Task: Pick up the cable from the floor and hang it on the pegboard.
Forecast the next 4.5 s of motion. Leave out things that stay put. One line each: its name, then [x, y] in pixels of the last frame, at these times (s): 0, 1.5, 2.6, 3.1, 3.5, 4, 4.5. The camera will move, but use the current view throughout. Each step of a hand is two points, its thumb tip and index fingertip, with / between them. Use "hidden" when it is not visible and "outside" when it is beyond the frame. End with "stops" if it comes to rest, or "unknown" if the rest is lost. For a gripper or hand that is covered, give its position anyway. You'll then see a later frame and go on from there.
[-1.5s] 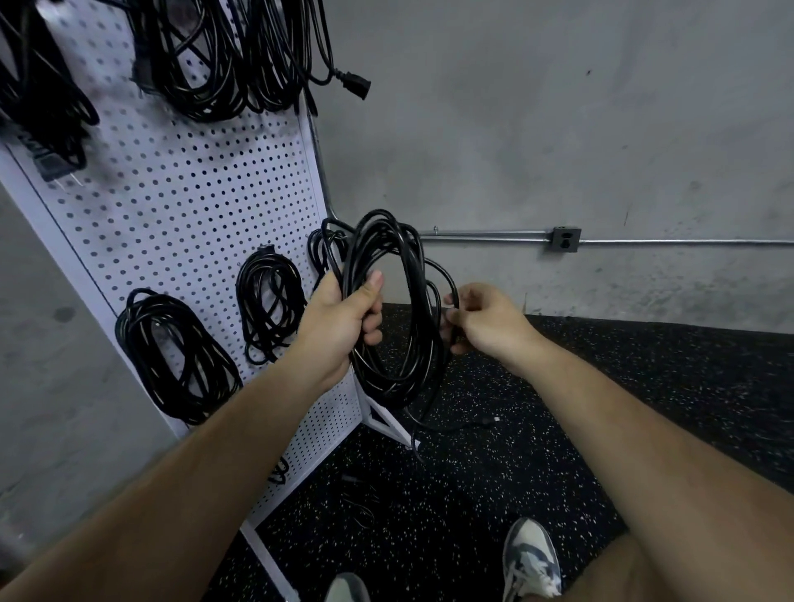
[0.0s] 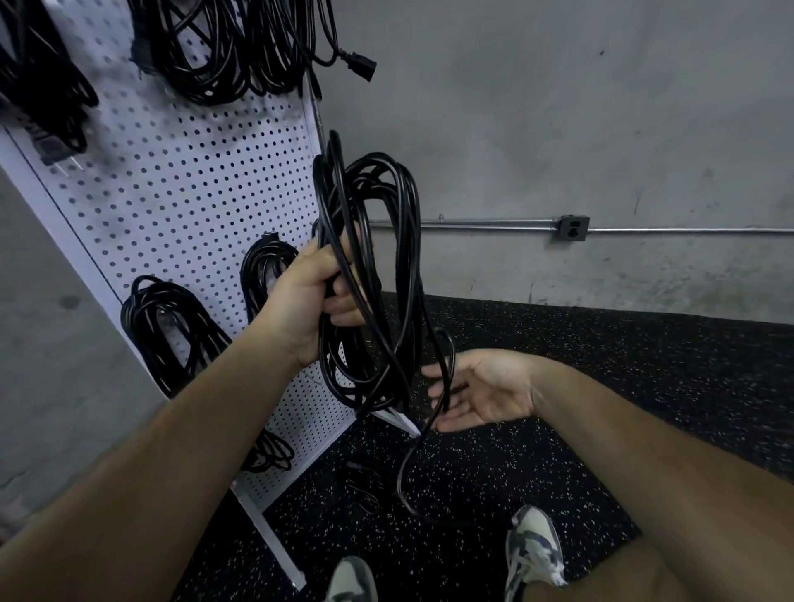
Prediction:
large coiled black cable: [372, 279] [399, 356] [387, 375] [364, 414] [342, 412] [315, 383] [317, 395]
left hand: [371, 252]/[352, 253] [398, 320]/[411, 307] [376, 339]/[367, 323] [358, 396]/[342, 404] [323, 416]/[323, 406] [297, 389]/[289, 375] [308, 408]/[279, 391]
right hand: [424, 377]/[423, 399] [438, 351]/[408, 318] [378, 355]/[391, 329] [371, 384]/[370, 378] [346, 401]/[352, 392] [319, 374]/[319, 364] [318, 405]/[334, 367]

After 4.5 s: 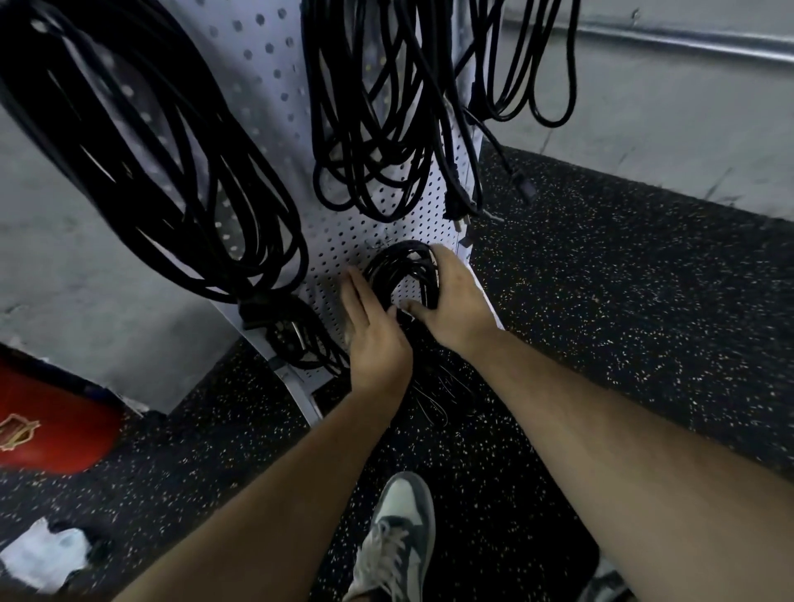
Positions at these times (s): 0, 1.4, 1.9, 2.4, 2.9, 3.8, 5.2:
small coiled black cable: [432, 385] [432, 385] [429, 379] [422, 391] [437, 409] [502, 301] [471, 237]
left hand: [391, 305]/[350, 271] [390, 353]/[384, 321] [426, 386]/[419, 359] [427, 386]/[400, 377] [454, 396]/[433, 397] [523, 296]/[530, 290] [465, 241]/[453, 225]
right hand: [404, 302]/[435, 249] [420, 305]/[420, 299] [445, 377]/[440, 359] [440, 386]/[450, 369] [451, 408]/[456, 420] [543, 285]/[552, 270] [492, 234]/[503, 220]

